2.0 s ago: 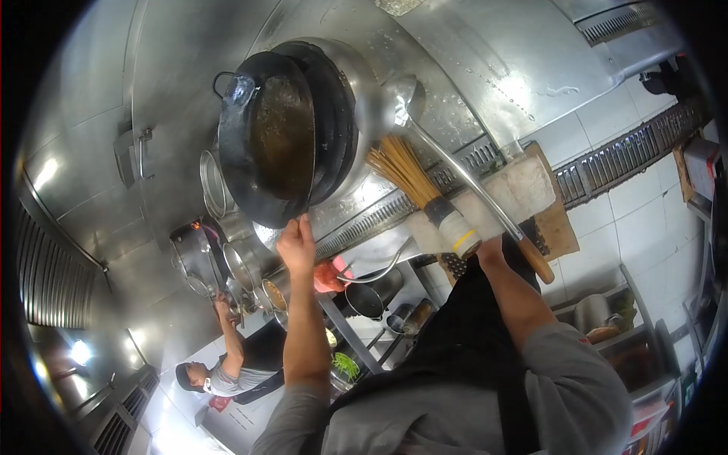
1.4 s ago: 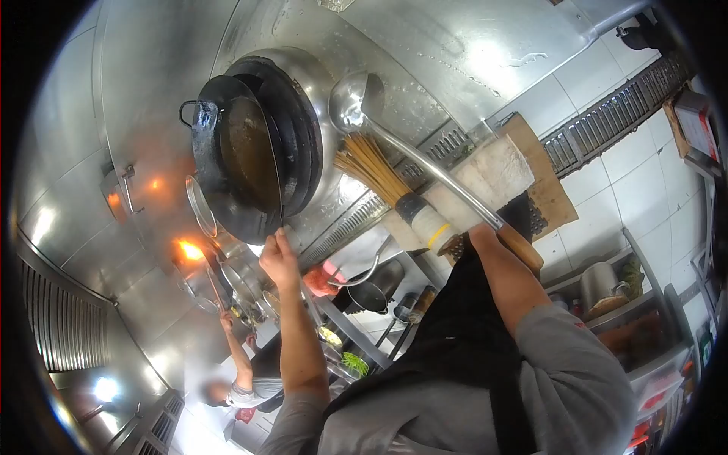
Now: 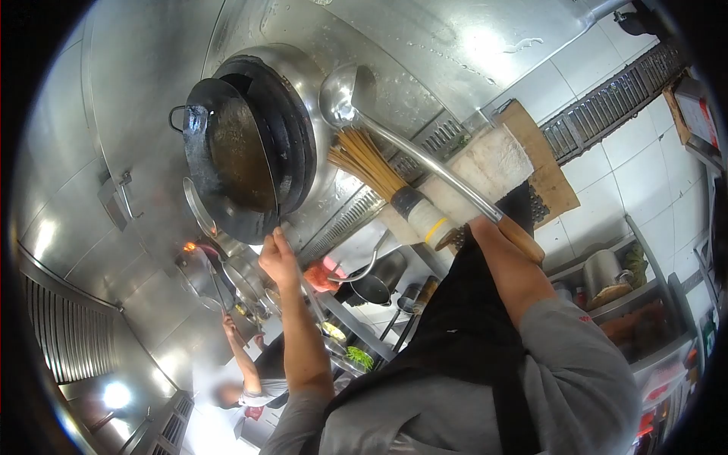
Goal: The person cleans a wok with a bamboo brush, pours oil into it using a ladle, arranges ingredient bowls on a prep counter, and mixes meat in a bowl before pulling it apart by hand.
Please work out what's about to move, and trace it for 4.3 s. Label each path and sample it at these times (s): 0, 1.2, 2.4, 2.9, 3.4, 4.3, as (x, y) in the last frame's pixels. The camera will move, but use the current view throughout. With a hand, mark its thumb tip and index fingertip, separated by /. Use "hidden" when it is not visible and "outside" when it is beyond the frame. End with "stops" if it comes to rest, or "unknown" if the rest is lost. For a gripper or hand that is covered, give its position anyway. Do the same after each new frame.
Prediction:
black wok: (231, 160) (272, 303) stops
clump of raw meat: hidden hidden (540, 422) (515, 434) (515, 426) (506, 430)
left hand: (277, 226)/(280, 244) (404, 341)/(401, 338) (542, 420)/(539, 426) (513, 434)/(517, 433) (512, 425)/(511, 429) (502, 432)/(505, 432)
right hand: (457, 188)/(464, 185) outside (459, 371)/(457, 367) (465, 369)/(463, 366) (475, 375)/(473, 372) (464, 363)/(461, 359)

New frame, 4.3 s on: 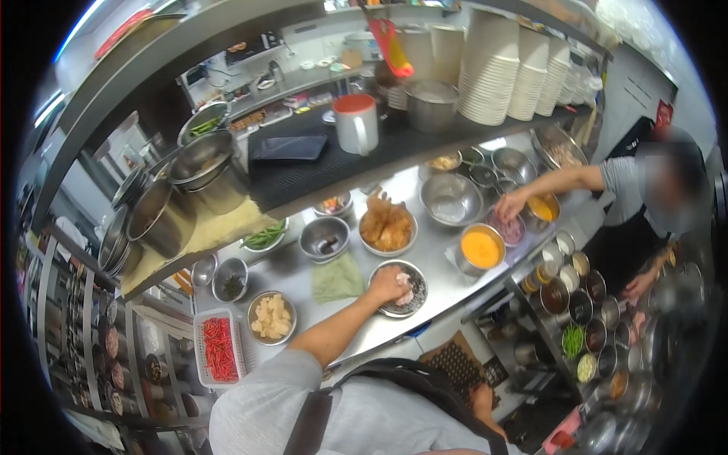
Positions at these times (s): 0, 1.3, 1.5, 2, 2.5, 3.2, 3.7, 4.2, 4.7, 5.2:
steel mixing bowl: (398, 289) (398, 289) (398, 289) (398, 289) (398, 289) (417, 326) (417, 325) (425, 323) (427, 321) (412, 307)
clump of raw meat: (403, 287) (408, 287) (403, 280) (391, 281) (397, 295) (418, 333) (421, 324) (425, 326) (422, 307) (409, 313)
left hand: (408, 285)/(400, 271) (410, 286)/(411, 280) (408, 282)/(404, 272) (391, 287)/(392, 271) (405, 287)/(402, 279) (428, 323)/(420, 314) (416, 331)/(421, 319) (426, 328)/(427, 318) (423, 315)/(423, 300) (410, 318)/(412, 295)
right hand: (472, 387)/(474, 385) (481, 373)/(486, 373) (473, 372)/(477, 372) (471, 394)/(473, 394) (469, 394)/(472, 393) (441, 325)/(440, 333) (438, 320)/(438, 328) (442, 321)/(443, 327) (443, 319)/(442, 326) (433, 311)/(430, 320)

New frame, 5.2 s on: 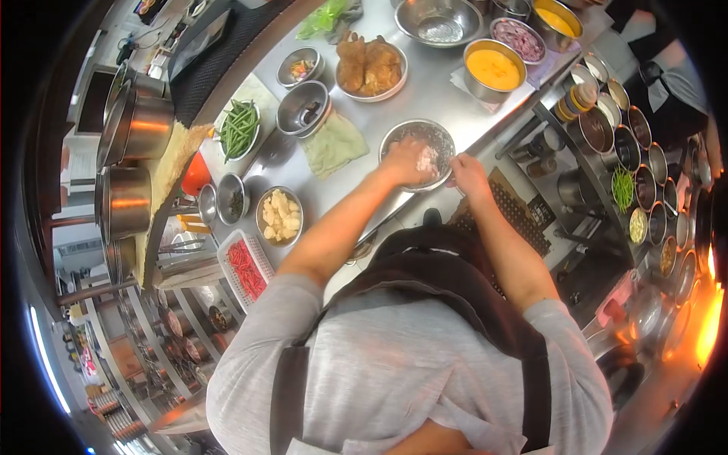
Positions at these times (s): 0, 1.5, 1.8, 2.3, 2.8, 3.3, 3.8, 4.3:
clump of raw meat: (424, 160) (424, 166) (425, 166) (423, 157) (423, 142) (416, 157) (421, 159) (413, 161)
left hand: (426, 167)/(421, 138) (434, 158)/(427, 152) (435, 154)/(427, 148) (419, 167)/(425, 142) (423, 152)/(427, 130) (428, 157)/(419, 142) (430, 158)/(424, 149) (420, 179)/(417, 158)

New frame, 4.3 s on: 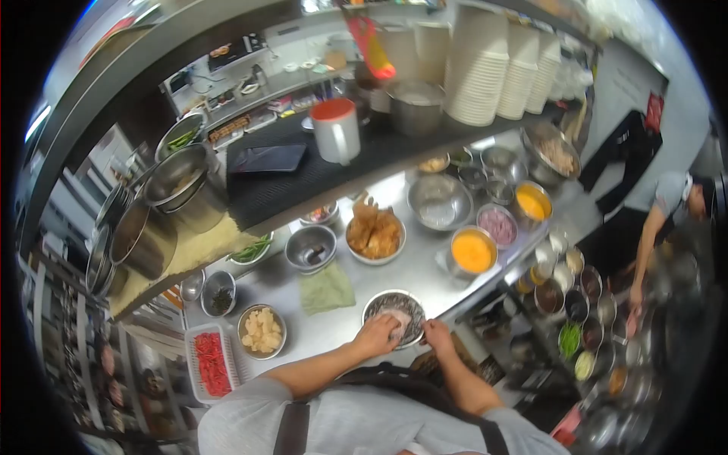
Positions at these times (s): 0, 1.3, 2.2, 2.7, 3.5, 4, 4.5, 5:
steel mixing bowl: (394, 318) (390, 322) (395, 296) (395, 296) hidden hidden hidden hidden
clump of raw meat: (395, 321) (400, 320) (377, 294) (480, 351) outside outside outside outside
left hand: (397, 335)/(399, 320) (398, 327)/(405, 307) (382, 292)/(384, 282) (488, 346)/(493, 341) outside outside outside unknown
right hand: (422, 318)/(422, 328) (420, 318)/(420, 328) (419, 321)/(417, 312) (495, 355)/(501, 340) outside outside outside unknown

